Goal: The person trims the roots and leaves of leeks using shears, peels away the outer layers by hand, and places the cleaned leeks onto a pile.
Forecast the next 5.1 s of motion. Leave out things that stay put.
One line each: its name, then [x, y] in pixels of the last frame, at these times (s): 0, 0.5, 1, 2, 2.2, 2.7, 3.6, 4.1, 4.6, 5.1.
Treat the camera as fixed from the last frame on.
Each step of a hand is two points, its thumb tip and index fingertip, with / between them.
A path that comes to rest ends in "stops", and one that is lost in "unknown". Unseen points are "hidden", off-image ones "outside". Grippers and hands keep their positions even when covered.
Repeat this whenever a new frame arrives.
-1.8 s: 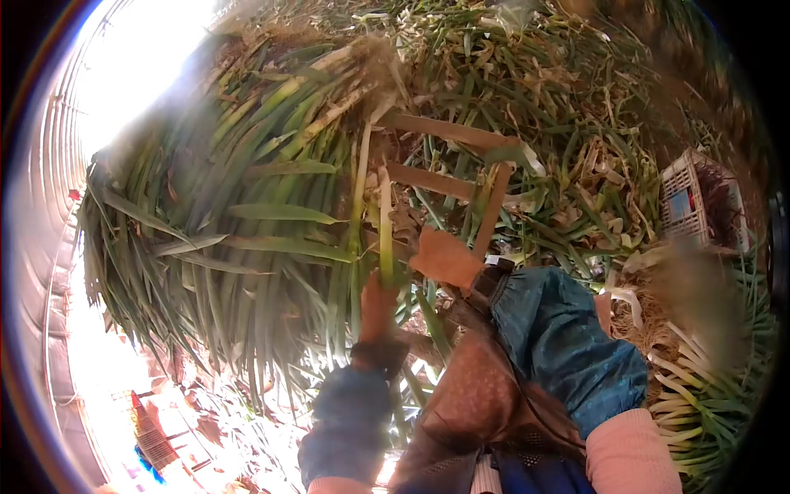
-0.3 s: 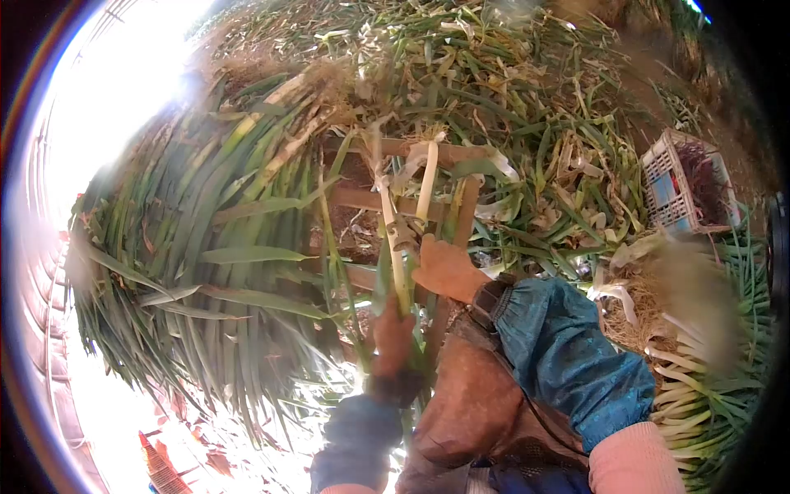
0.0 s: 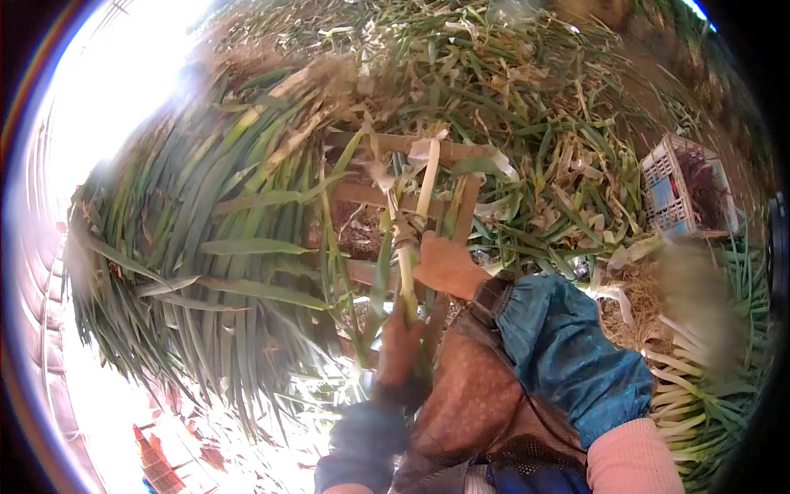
metal shears: [409, 231] [429, 212] [377, 278] [393, 253] [415, 234] [424, 246] [430, 221] [341, 288] [360, 298] [380, 263]
leek: [407, 282] [402, 248] stops
thin leek: [328, 235] [328, 235] [343, 235] [348, 224] [393, 220] [410, 233] [395, 229] stops
thick leek: hidden hidden hidden hidden hidden hidden [252, 183] [299, 256] [331, 251] [346, 269]
left hand: [422, 321]/[404, 295] [363, 234]/[358, 230] [353, 246]/[357, 246] [367, 228]/[358, 228] [411, 252]/[403, 243] [425, 283]/[412, 261] [247, 254]/[216, 245] [301, 320]/[296, 315] [364, 325]/[354, 320] [362, 319]/[359, 302]
right hand: [421, 265]/[435, 248] [441, 249]/[457, 232] [401, 310]/[413, 292] [411, 288]/[425, 268] [426, 269]/[443, 248] [440, 280]/[452, 259] [443, 264]/[454, 238] [373, 333]/[379, 303] [391, 335]/[397, 308] [401, 298]/[411, 276]

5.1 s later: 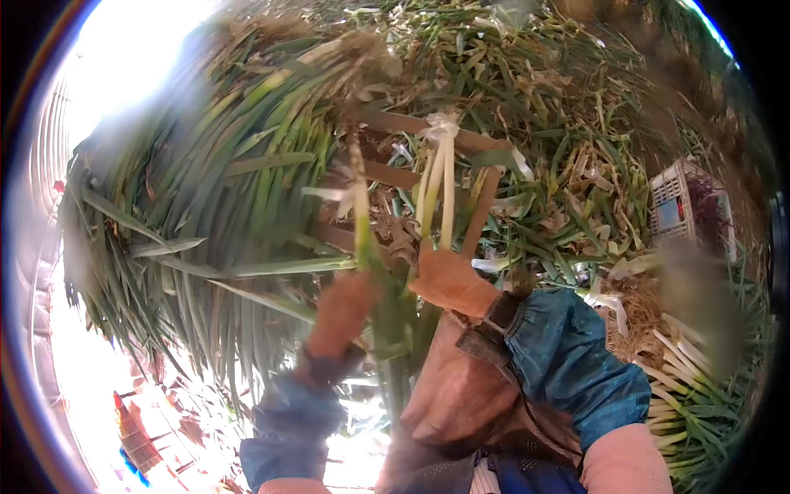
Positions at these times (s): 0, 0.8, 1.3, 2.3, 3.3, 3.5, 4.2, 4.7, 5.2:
metal shears: [402, 242] [400, 241] [400, 246] [452, 212] [483, 188] [457, 199] [397, 249] [396, 263] [426, 249]
thick leek: [365, 245] [373, 250] [397, 272] [449, 197] [498, 272] stops
leek: hidden hidden hidden hidden hidden [283, 144] [367, 249] [366, 229] [404, 248]
left hand: [376, 298]/[374, 280] [384, 270]/[377, 256] [407, 285]/[396, 271] [416, 212]/[397, 190] [286, 197]/[256, 177] [262, 223]/[247, 213] [401, 354]/[390, 350] [394, 257]/[379, 250] [407, 279]/[394, 256]
right hand: [420, 279]/[432, 259] [423, 284]/[429, 263] [419, 282]/[433, 258] [455, 259]/[470, 239] [486, 226]/[503, 216] [462, 240]/[481, 224] [419, 289]/[427, 263] [426, 304]/[434, 281] [446, 291]/[457, 266]

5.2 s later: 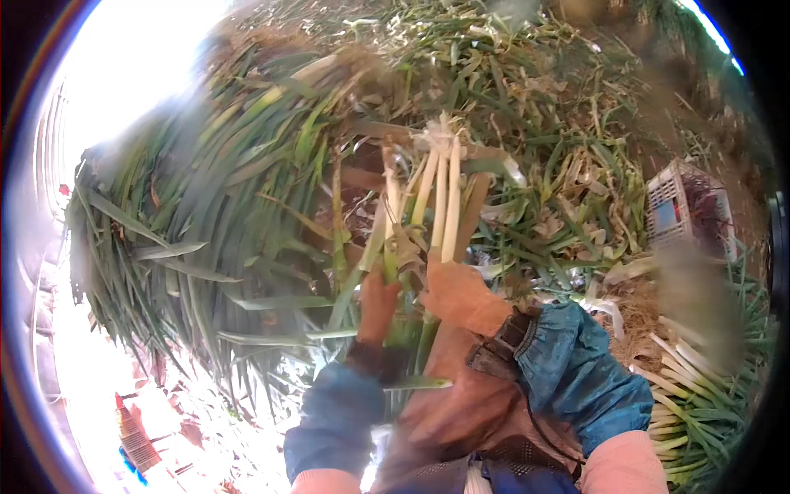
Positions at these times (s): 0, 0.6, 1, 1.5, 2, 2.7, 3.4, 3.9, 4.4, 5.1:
metal shears: [410, 253] [429, 215] [452, 207] [381, 267] [370, 270] [420, 241] [420, 218] [408, 231] [426, 213] [384, 248]
leek: [391, 253] [419, 268] [421, 192] [433, 250] [433, 250] [433, 250] hidden hidden hidden hidden
leek: [338, 241] [338, 241] [338, 241] [337, 251] [347, 246] [395, 240] [415, 284] [417, 282] [397, 253] hidden
left hand: [395, 283]/[383, 261] [423, 299]/[414, 277] [427, 231]/[421, 220] [341, 269]/[337, 270] [359, 269]/[347, 268] [406, 283]/[395, 272] [420, 324]/[409, 304] [421, 322]/[411, 303] [269, 239]/[251, 234] [368, 315]/[367, 307]
right hand: [429, 293]/[440, 270] [444, 249]/[456, 236] [457, 255]/[475, 234] [403, 304]/[415, 283] [390, 302]/[401, 287] [439, 278]/[449, 260] [432, 253]/[446, 236] [427, 273]/[437, 251] [436, 255]/[450, 234] [407, 286]/[416, 264]

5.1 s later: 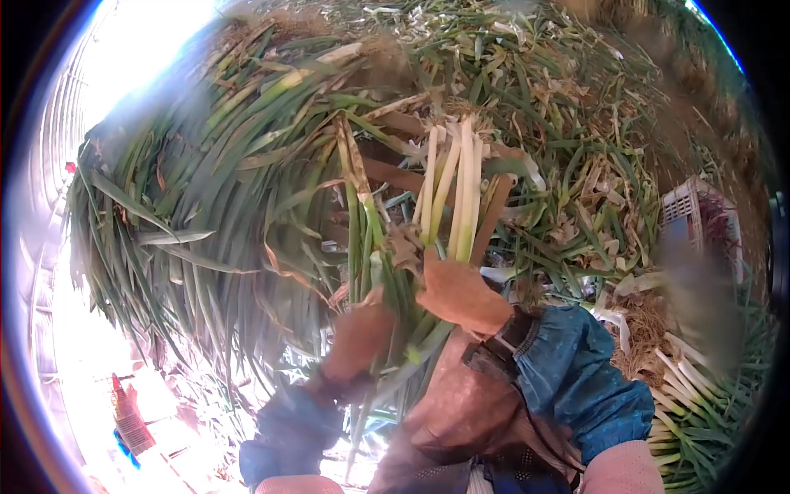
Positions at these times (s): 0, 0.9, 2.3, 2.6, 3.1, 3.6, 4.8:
metal shears: [405, 248] [396, 299] [458, 237] [448, 232] [442, 209] [406, 245] [392, 258]
leek: [374, 222] [352, 226] [430, 259] [434, 291] [439, 303] [421, 305] hidden
leek: [353, 216] [363, 226] [360, 216] [360, 216] [360, 216] [352, 209] [370, 274]
thin leek: [363, 235] [342, 227] [354, 215] stops
left hand: [383, 317]/[381, 308] [366, 257]/[359, 251] [433, 315]/[421, 285] [434, 337]/[419, 303] [441, 354]/[431, 328] [353, 225]/[354, 222] [378, 334]/[374, 329]
right hand: [427, 290]/[438, 266] [425, 339]/[432, 308] [470, 278]/[487, 256] [462, 274]/[476, 256] [457, 250]/[468, 232] [422, 289]/[432, 266] [410, 295]/[419, 276]

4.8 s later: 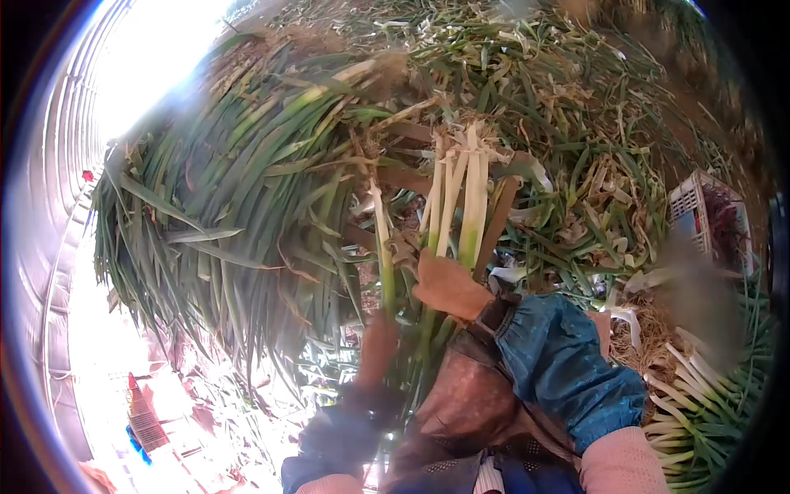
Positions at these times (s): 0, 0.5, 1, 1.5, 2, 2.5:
metal shears: [406, 251] [417, 239] [450, 219] [440, 214] [434, 226] [398, 273]
leek: [386, 266] [405, 291] [443, 286] [450, 307] [446, 300] [446, 300]
thin leek: [372, 207] [372, 207] [372, 207] [372, 207] [374, 190] [368, 233]
left hand: [394, 323]/[390, 319] [408, 363]/[405, 343] [439, 356]/[437, 336] [432, 377]/[435, 363] [378, 209]/[376, 206] [368, 250]/[380, 255]
right hand: [423, 284]/[431, 267] [434, 274]/[440, 270] [458, 259]/[473, 244] [449, 248]/[467, 238] [443, 267]/[453, 248] [424, 318]/[435, 294]

